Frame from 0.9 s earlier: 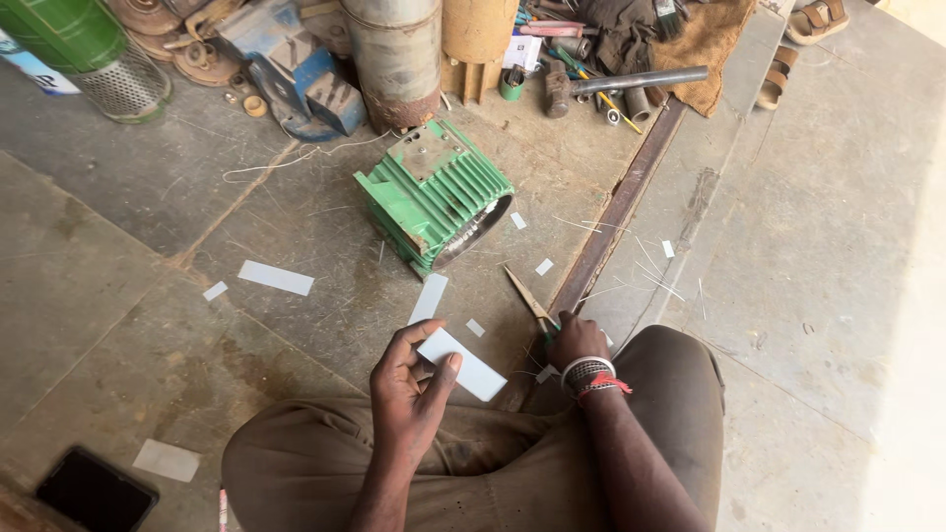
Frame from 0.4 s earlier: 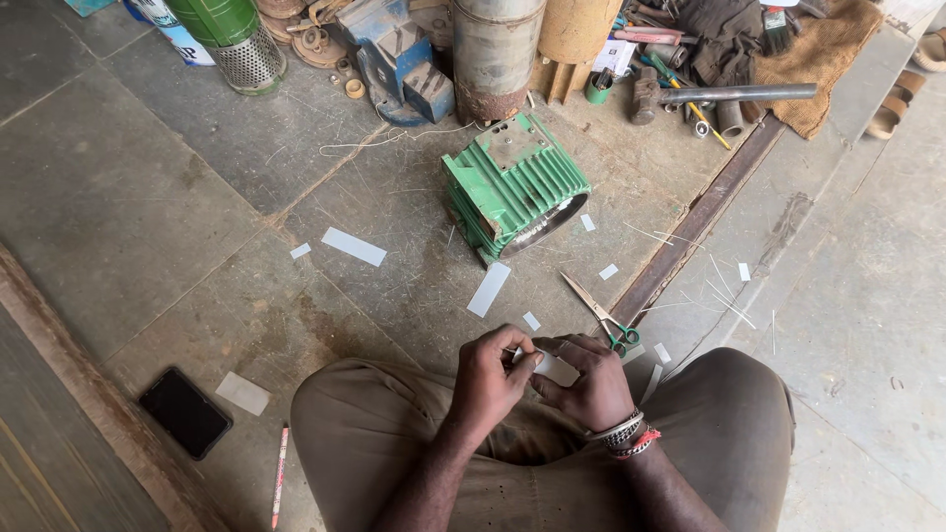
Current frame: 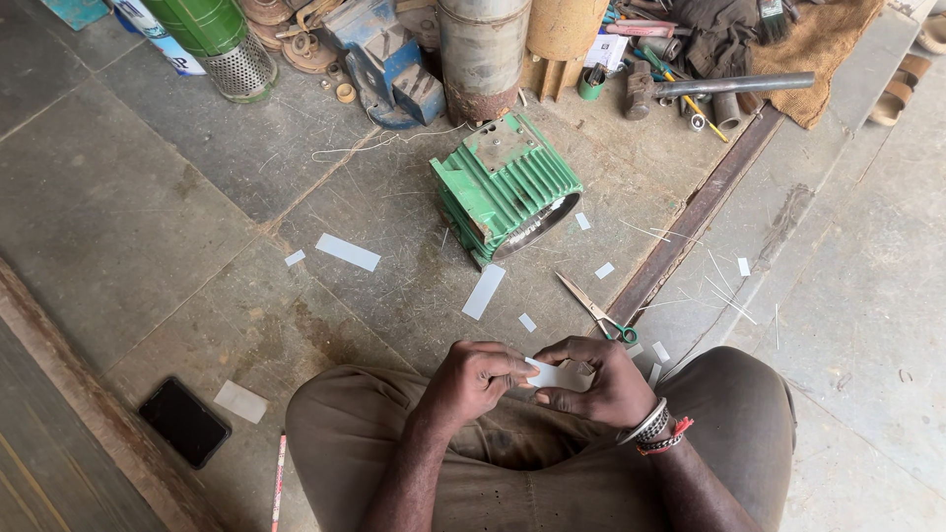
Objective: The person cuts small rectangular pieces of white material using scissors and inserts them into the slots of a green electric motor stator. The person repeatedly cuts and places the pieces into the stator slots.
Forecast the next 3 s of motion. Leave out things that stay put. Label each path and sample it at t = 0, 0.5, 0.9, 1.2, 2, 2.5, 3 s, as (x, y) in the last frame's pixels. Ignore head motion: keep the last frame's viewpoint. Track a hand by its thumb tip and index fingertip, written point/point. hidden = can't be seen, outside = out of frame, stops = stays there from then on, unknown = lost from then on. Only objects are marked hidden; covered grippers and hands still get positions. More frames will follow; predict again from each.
white rectangular insulation strip: (541, 374) (533, 307) (502, 285) (498, 286) (497, 278) stops
left hand: (521, 377)/(534, 370) (496, 314)/(497, 291) (514, 319)/(496, 278) (511, 321)/(494, 281) (518, 314)/(495, 276) (514, 312)/(493, 273) (520, 305)/(498, 271)
right hand: (541, 401)/(537, 362) (524, 296)/(527, 288) (498, 266)/(501, 265) stops

